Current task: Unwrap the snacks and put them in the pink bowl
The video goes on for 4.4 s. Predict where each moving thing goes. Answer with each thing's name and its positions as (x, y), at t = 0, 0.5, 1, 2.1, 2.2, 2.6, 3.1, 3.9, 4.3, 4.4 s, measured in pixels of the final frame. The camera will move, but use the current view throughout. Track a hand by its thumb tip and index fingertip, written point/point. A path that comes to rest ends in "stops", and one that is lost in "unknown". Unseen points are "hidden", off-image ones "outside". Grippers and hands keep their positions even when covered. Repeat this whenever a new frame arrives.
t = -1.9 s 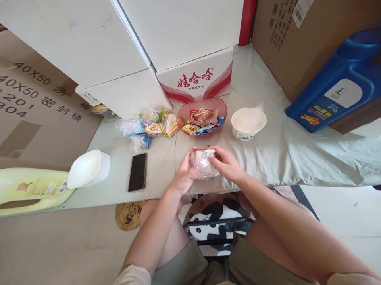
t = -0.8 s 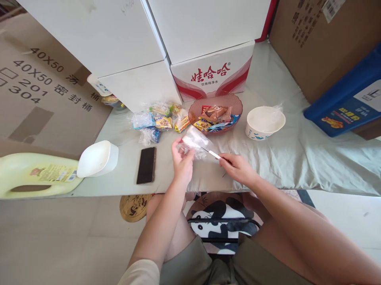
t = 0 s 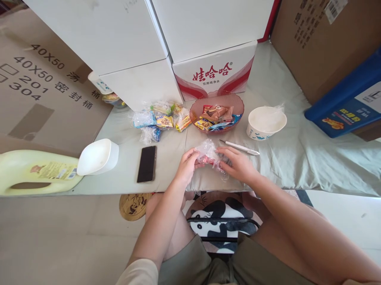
red and white snack packet: (207, 160) (211, 159) (209, 158) (221, 114) (205, 106) stops
clear plastic wrap: (208, 154) (210, 158) (207, 167) (202, 160) (200, 162) (197, 178) (200, 190) (201, 161) stops
left hand: (201, 152)/(202, 151) (201, 156)/(200, 147) (193, 151)/(186, 143) (181, 147)/(178, 150) (181, 148)/(178, 151) (178, 170)/(181, 173) (172, 151)/(178, 169) (174, 146)/(173, 147) (176, 152)/(179, 158) (179, 154)/(182, 160)
right hand: (220, 162)/(213, 155) (222, 162)/(218, 154) (221, 166)/(217, 162) (227, 135)/(226, 131) (219, 144)/(217, 141) (212, 160)/(218, 138) (216, 158)/(218, 142) (231, 147)/(232, 139) (219, 160)/(215, 147) (219, 162)/(213, 152)

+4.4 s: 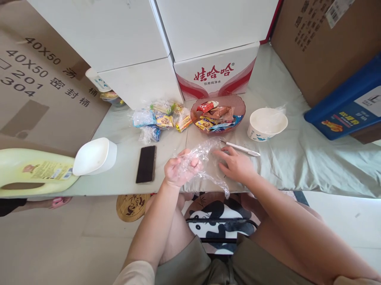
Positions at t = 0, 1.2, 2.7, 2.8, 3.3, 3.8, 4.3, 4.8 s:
clear plastic wrap: (202, 162) (206, 165) (211, 147) (212, 147) (211, 147) (208, 154) (208, 156) (208, 158)
left hand: (181, 154)/(184, 160) (186, 152)/(187, 155) (187, 158)/(179, 145) (190, 162)/(184, 145) (180, 152)/(179, 152) (178, 146)/(175, 144) (182, 151)/(176, 142) (184, 151)/(179, 147)
right hand: (220, 162)/(214, 152) (224, 160)/(220, 161) (230, 146)/(235, 134) (233, 145)/(237, 134) (236, 146)/(236, 135) (234, 146)/(234, 139) (234, 146)/(233, 143) (233, 148)/(231, 146)

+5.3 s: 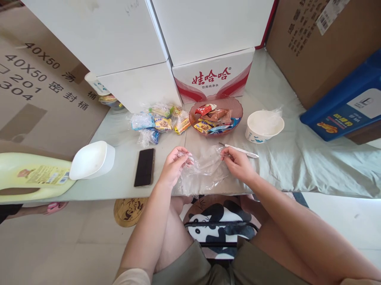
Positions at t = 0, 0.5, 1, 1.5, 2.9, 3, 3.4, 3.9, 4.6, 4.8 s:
clear plastic wrap: (202, 168) (202, 167) (203, 162) (206, 164) (205, 166) (205, 169) (207, 171) (210, 163) (206, 189) (205, 187)
left hand: (190, 156)/(185, 153) (193, 162)/(187, 151) (186, 155)/(181, 149) (193, 165)/(190, 157) (191, 158)/(190, 161) (195, 161)/(194, 164) (199, 167)/(199, 169) (189, 159)/(186, 165) (203, 163)/(198, 167) (198, 157)/(198, 164)
right hand: (225, 159)/(221, 157) (227, 157)/(223, 157) (228, 153)/(225, 148) (234, 148)/(232, 147) (230, 150)/(230, 152) (228, 152)/(228, 154) (226, 153)/(226, 155) (239, 146)/(237, 148) (223, 162)/(219, 150) (216, 180)/(217, 180)

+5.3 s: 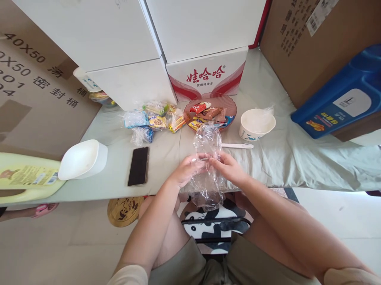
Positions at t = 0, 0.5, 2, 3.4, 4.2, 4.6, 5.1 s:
left hand: (207, 164)/(208, 157) (208, 160)/(203, 152) (194, 151)/(187, 154) (191, 154)/(195, 155) (203, 158)/(204, 156) (199, 155)/(194, 147) (193, 157)/(190, 153)
right hand: (208, 159)/(208, 161) (206, 167)/(204, 157) (221, 150)/(221, 157) (219, 151)/(221, 159) (221, 157)/(221, 156) (217, 156)/(220, 155) (224, 151)/(223, 151)

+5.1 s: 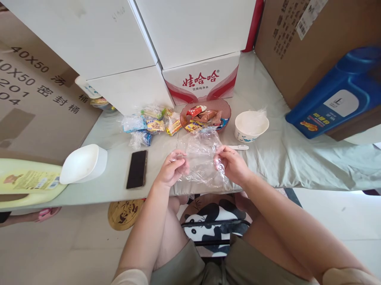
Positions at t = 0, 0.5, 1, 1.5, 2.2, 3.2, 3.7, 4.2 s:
clear plastic wrap: (202, 161) (202, 165) (204, 175) (206, 167) (200, 166) (188, 149) (225, 134) (258, 121)
left hand: (187, 159)/(186, 156) (181, 162)/(187, 160) (208, 166)/(207, 157) (207, 168)/(204, 160) (203, 162)/(201, 158) (194, 143)/(186, 143) unknown
right hand: (218, 152)/(217, 153) (213, 158)/(215, 153) (207, 165)/(208, 161) (213, 160)/(213, 158) (211, 170)/(203, 167) (212, 170)/(208, 170) (211, 170)/(207, 169) (210, 171)/(205, 168)

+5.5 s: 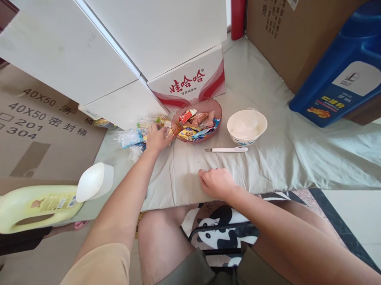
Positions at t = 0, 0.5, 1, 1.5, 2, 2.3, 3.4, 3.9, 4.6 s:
white utility knife: (227, 150) (227, 150) (227, 150) (227, 150) (227, 150) (227, 150) (227, 150) (224, 148) (207, 154)
plastic-wrapped yellow and orange snack: (167, 133) (160, 146) (198, 154) (195, 161) (197, 162) (200, 170) (199, 166) (190, 159) (187, 156)
left hand: (173, 136)/(167, 133) (165, 152)/(159, 149) (190, 161)/(190, 155) (190, 160)/(194, 156) (198, 170)/(197, 158) (195, 171)/(201, 160) (203, 179)/(197, 155) (196, 168)/(187, 150) (193, 165)/(185, 155)
right hand: (204, 178)/(204, 178) (205, 179)/(203, 178) (207, 162)/(205, 151) (195, 176)/(191, 171) (199, 169)/(202, 173) (203, 165)/(200, 153) (199, 172)/(203, 173) (213, 159)/(212, 153) (209, 159)/(205, 163)

